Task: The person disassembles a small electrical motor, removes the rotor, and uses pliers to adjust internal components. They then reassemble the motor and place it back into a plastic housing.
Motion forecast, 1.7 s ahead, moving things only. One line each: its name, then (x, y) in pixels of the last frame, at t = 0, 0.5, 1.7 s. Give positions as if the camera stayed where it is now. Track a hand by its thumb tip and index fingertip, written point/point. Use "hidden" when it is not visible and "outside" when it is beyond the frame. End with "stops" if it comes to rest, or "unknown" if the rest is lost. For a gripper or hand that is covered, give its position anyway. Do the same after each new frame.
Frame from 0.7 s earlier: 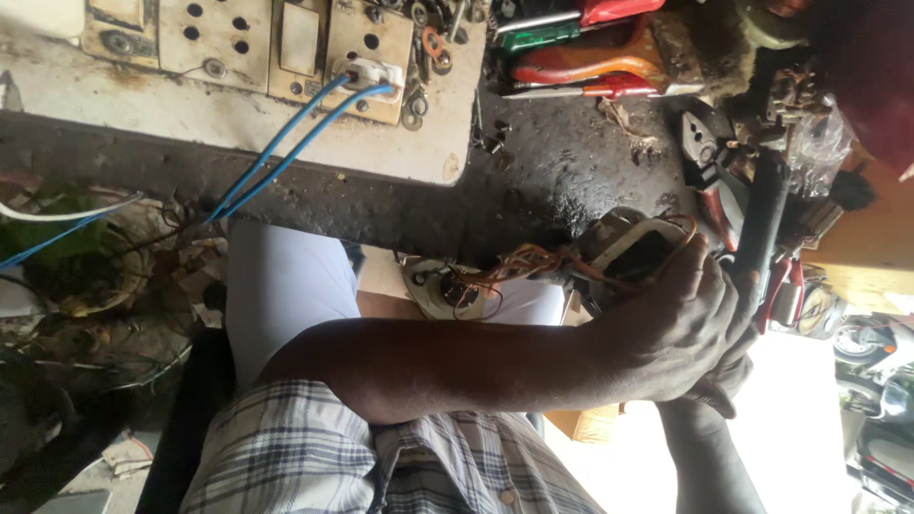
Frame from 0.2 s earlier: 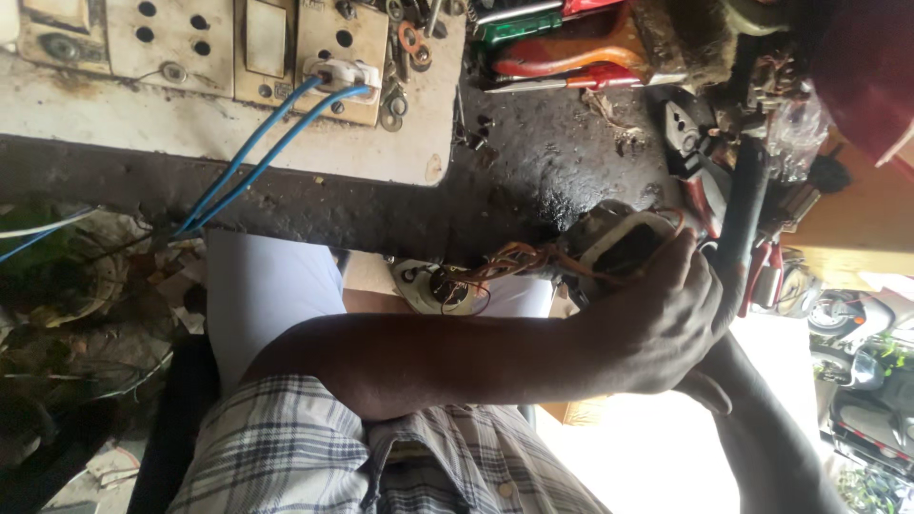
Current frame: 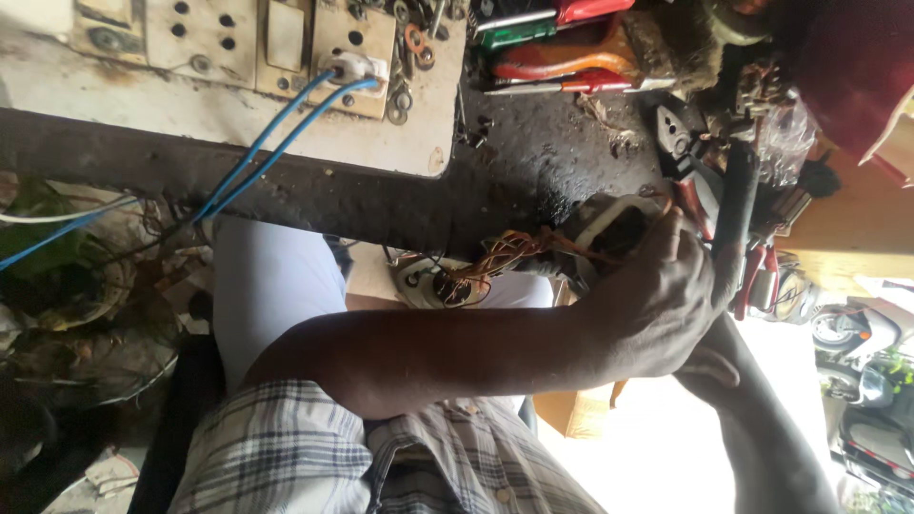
left hand: (711, 334)/(727, 230) (712, 315)/(689, 270) (712, 311)/(683, 265)
right hand: (657, 279)/(693, 251) (647, 304)/(701, 281) (672, 293)/(727, 270)

